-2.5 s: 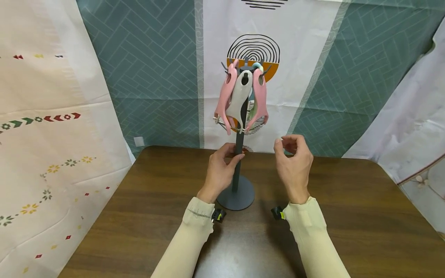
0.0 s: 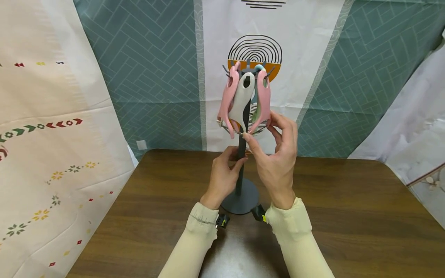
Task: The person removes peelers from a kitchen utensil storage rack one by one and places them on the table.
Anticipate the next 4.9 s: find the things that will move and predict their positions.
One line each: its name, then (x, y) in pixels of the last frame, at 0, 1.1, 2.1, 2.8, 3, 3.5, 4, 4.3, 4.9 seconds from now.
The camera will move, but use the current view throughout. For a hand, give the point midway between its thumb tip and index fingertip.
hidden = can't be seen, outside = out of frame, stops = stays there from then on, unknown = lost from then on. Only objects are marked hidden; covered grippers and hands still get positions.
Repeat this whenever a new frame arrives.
pink peeler: (264, 100) (267, 99) (272, 101) (283, 115) (283, 115) (293, 115) (306, 115) (306, 118) (307, 121)
right hand: (255, 124) (257, 122) (259, 124) (271, 130) (273, 130) (283, 130) (296, 128) stops

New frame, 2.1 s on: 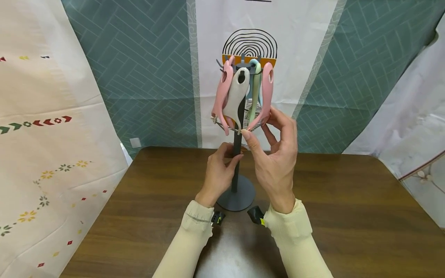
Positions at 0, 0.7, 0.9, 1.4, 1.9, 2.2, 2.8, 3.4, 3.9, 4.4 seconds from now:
pink peeler: (267, 97) (278, 111) (279, 112) (288, 111) (301, 111) (301, 114) (302, 118) (306, 122) (304, 124) (303, 128)
right hand: (254, 120) (266, 127) (268, 126) (279, 126) (292, 124) (292, 124) (294, 125) (297, 124) (296, 126) (295, 128)

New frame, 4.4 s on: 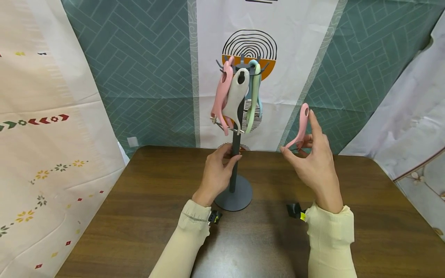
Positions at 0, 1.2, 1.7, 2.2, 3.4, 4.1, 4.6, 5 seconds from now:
pink peeler: (302, 129) (299, 134) (297, 135) (298, 136) (298, 137) stops
right hand: (294, 129) (292, 135) (291, 136) (291, 136) (292, 138) (290, 139) stops

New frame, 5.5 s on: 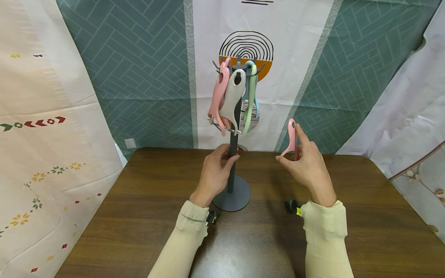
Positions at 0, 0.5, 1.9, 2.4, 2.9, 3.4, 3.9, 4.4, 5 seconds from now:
pink peeler: (292, 141) (291, 141) (289, 145) (288, 147) (287, 148) stops
right hand: (285, 140) (285, 141) (283, 145) (283, 146) stops

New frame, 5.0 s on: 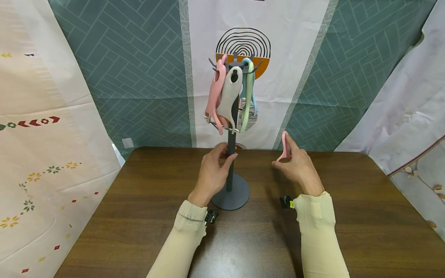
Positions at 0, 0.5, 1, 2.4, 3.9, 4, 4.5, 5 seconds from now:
pink peeler: (285, 148) (284, 149) (284, 149) (283, 153) (282, 157) stops
right hand: (279, 147) (278, 147) (279, 148) (278, 151) (275, 156) stops

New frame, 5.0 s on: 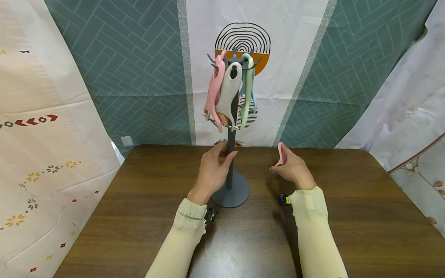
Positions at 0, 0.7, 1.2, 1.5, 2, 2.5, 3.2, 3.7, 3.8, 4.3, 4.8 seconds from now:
pink peeler: (281, 157) (280, 158) (280, 159) (280, 159) (279, 161) (280, 162) (279, 164) stops
right hand: (275, 156) (276, 158) (275, 159) (275, 160) (275, 162) (275, 163) (274, 165) (274, 166) (274, 167) (275, 167) (275, 172)

